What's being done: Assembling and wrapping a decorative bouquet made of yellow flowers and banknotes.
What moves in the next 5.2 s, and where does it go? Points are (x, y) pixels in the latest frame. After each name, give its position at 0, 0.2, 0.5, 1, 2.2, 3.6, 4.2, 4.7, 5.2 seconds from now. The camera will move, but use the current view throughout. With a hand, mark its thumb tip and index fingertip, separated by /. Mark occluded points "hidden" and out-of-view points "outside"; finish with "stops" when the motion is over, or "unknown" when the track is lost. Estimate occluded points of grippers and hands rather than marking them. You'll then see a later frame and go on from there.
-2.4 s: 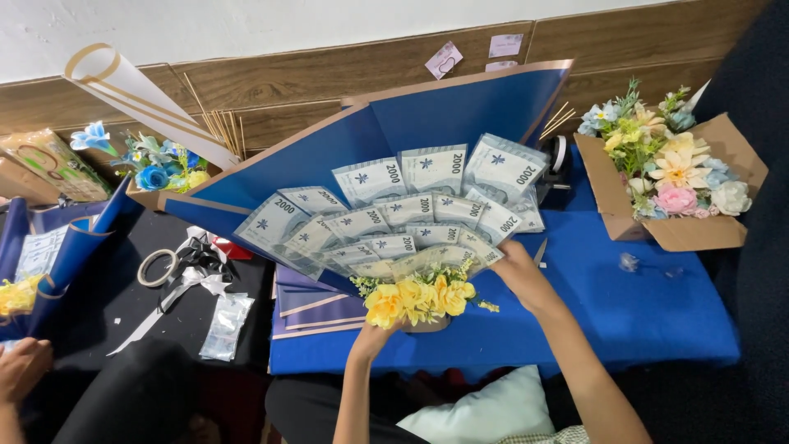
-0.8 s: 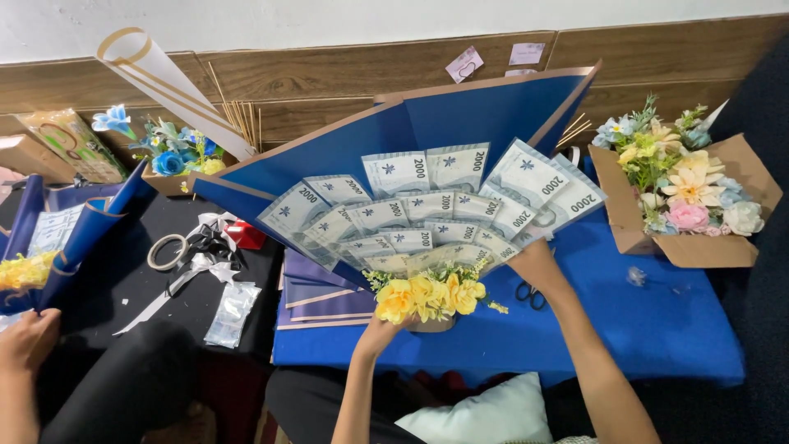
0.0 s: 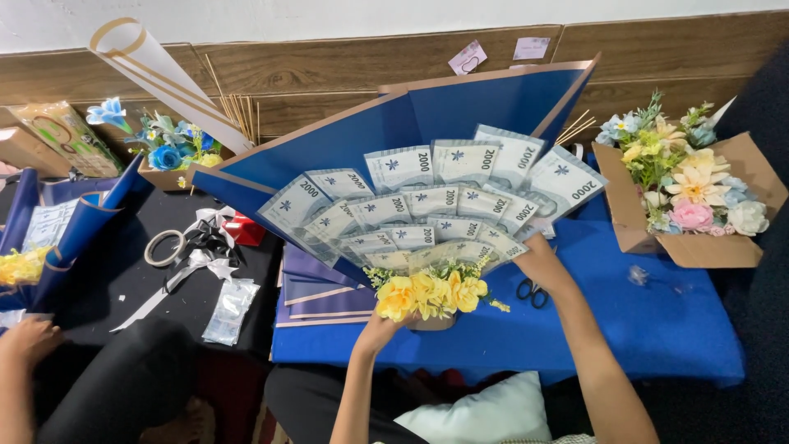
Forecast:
2000 banknote in clear sleeve: (558, 189) (560, 188) (559, 185) (556, 186) (578, 178) (597, 141) (580, 149) (587, 154) (568, 156)
right hand: (497, 226)/(495, 230) (497, 226)/(496, 230) (496, 226)/(494, 231) (495, 221)/(494, 227) (499, 225)/(497, 235) (520, 206)/(511, 207) (515, 222)/(510, 230) (514, 223)/(506, 222) (521, 233)/(515, 240)

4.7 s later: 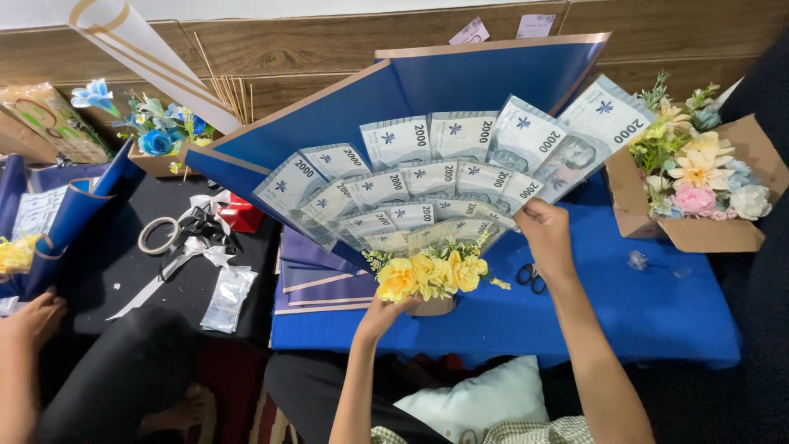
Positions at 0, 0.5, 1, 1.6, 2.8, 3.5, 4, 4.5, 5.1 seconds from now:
banknote bouquet with yellow flowers and blue wrap: (413, 189) (412, 187) (410, 186) (415, 189) (409, 180) (412, 183) (431, 185) (419, 241) (420, 240)
2000 banknote in clear sleeve: (589, 136) (569, 139) (569, 145) (573, 157) (562, 152) (564, 145) (547, 128) (487, 200) (484, 191)
left hand: (429, 300)/(408, 271) (425, 300)/(407, 274) (426, 299)/(405, 270) (428, 299)/(406, 269) (422, 301)/(402, 263) (418, 299)/(413, 270) (429, 298)/(417, 276) (412, 313)/(398, 299) (388, 282)/(381, 304)
right hand: (513, 208)/(505, 208) (520, 218)/(514, 225) (493, 215)/(490, 215) (484, 213)/(487, 223) (505, 222)/(506, 217) (543, 159)/(561, 144) (496, 229)/(490, 206) (473, 244)/(470, 239) (482, 216)/(478, 216)

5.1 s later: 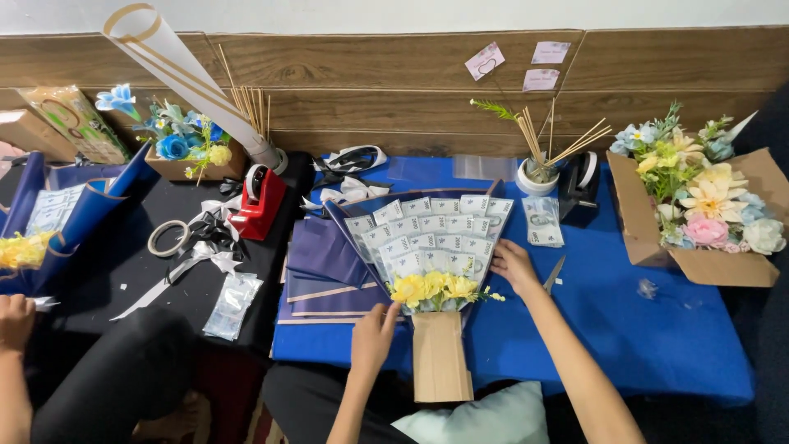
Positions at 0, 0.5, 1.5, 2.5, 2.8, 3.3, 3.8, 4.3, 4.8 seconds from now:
2000 banknote in clear sleeve: (497, 217) (498, 220) (505, 222) (496, 225) (497, 230) (497, 230) (486, 218) (479, 215) (484, 219)
left hand: (397, 305)/(389, 327) (404, 192)/(406, 189) (417, 188)/(418, 180) (373, 275)/(359, 268) (379, 281)/(364, 280) (381, 284)/(373, 275) (384, 288)/(378, 274) (383, 290)/(381, 275) (384, 277)/(377, 269)
right hand: (493, 241)/(489, 241) (496, 247)/(496, 246) (500, 247)/(496, 251) (498, 269)/(497, 265) (486, 276)/(488, 271) (476, 266)/(486, 262) (471, 262)/(478, 255) stops

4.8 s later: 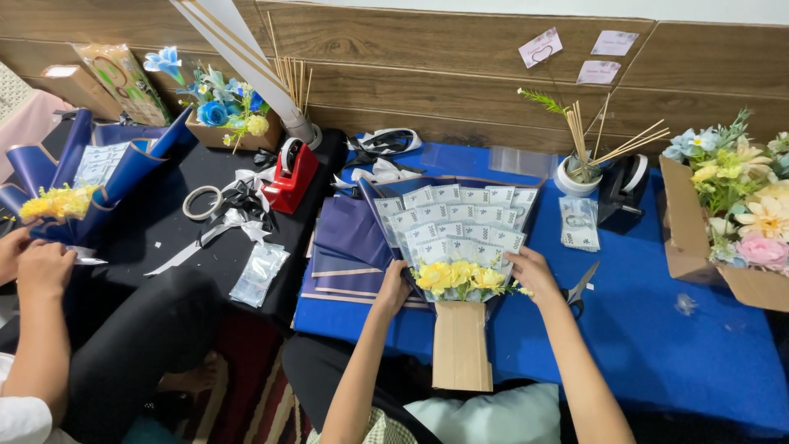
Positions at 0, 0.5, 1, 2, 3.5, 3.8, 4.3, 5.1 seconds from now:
left hand: (415, 253)/(407, 246) (383, 240)/(366, 225) (420, 193)/(420, 185) (443, 184)/(442, 178) (482, 198)/(483, 186) (466, 197)/(469, 184) (501, 191)/(500, 182) (490, 195)/(494, 183)
right hand: (501, 252)/(506, 242) (524, 250)/(529, 239) (531, 245)/(535, 241) (528, 247)/(530, 248) stops

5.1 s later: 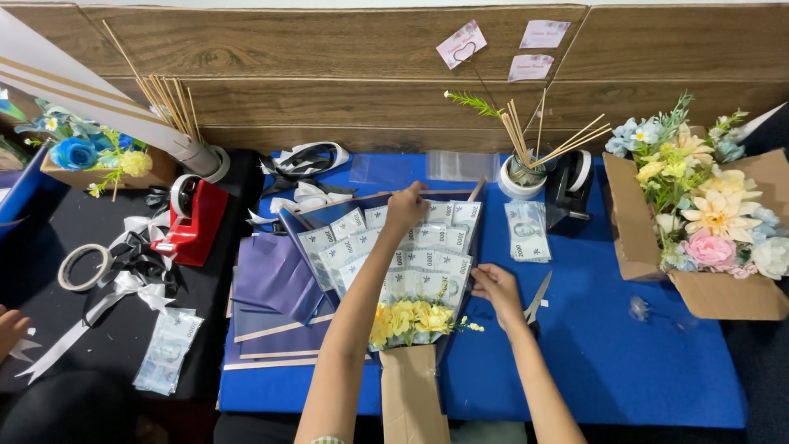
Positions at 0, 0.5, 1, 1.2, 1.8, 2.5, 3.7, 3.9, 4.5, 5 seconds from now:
banknote bouquet with yellow flowers and blue wrap: (402, 285) (404, 285) (397, 295) (395, 296) (400, 307) (400, 310) (392, 295) stops
2000 banknote in clear sleeve: (465, 222) (470, 222) (465, 231) (464, 234) (472, 251) (471, 251) (455, 232) stops
left hand: (424, 204)/(427, 191) (409, 196)/(409, 186) (350, 376)/(345, 353) (389, 387)/(373, 361) (398, 394)/(371, 366) (396, 390)/(390, 378) (393, 372)/(364, 348) (394, 376)/(363, 350) (385, 382)/(372, 373) (389, 390)/(380, 378)
right hand: (472, 269)/(472, 268) (474, 265)/(474, 264) (487, 328)/(481, 324) (449, 372)/(446, 361) (444, 389)/(441, 377) (433, 394)/(429, 370) (426, 376)/(434, 353) (427, 377)/(440, 359) (428, 375)/(449, 373) (432, 375)/(440, 373)

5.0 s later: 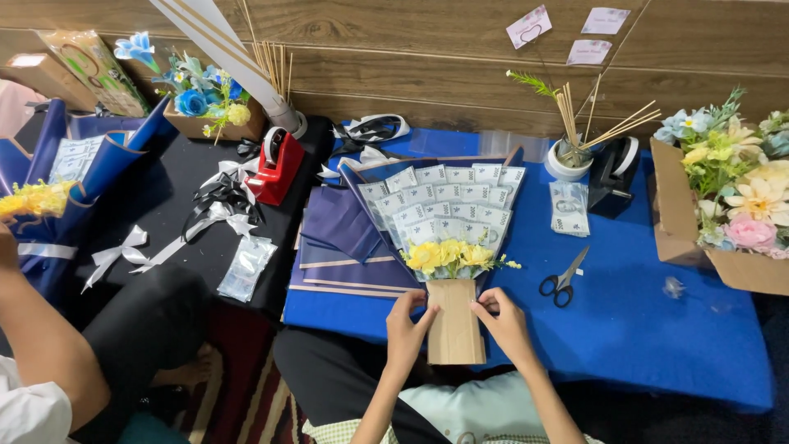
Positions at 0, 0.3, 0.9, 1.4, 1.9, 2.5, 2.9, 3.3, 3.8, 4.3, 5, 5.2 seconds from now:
left hand: (437, 305)/(428, 298) (435, 307)/(427, 296) (435, 309)/(426, 295) (452, 366)/(424, 309) (440, 340)/(436, 310) (440, 337)/(435, 311) (437, 341)/(435, 311) stops
right hand: (472, 306)/(479, 306) (476, 309)/(480, 305) (485, 301)/(483, 293) (470, 367)/(483, 314) (474, 339)/(471, 311) (475, 333)/(470, 313) (482, 358)/(476, 316) (498, 278)/(495, 263) (487, 271)/(491, 258) (478, 265)/(485, 253) (483, 264)/(496, 275) (484, 266)/(494, 267)

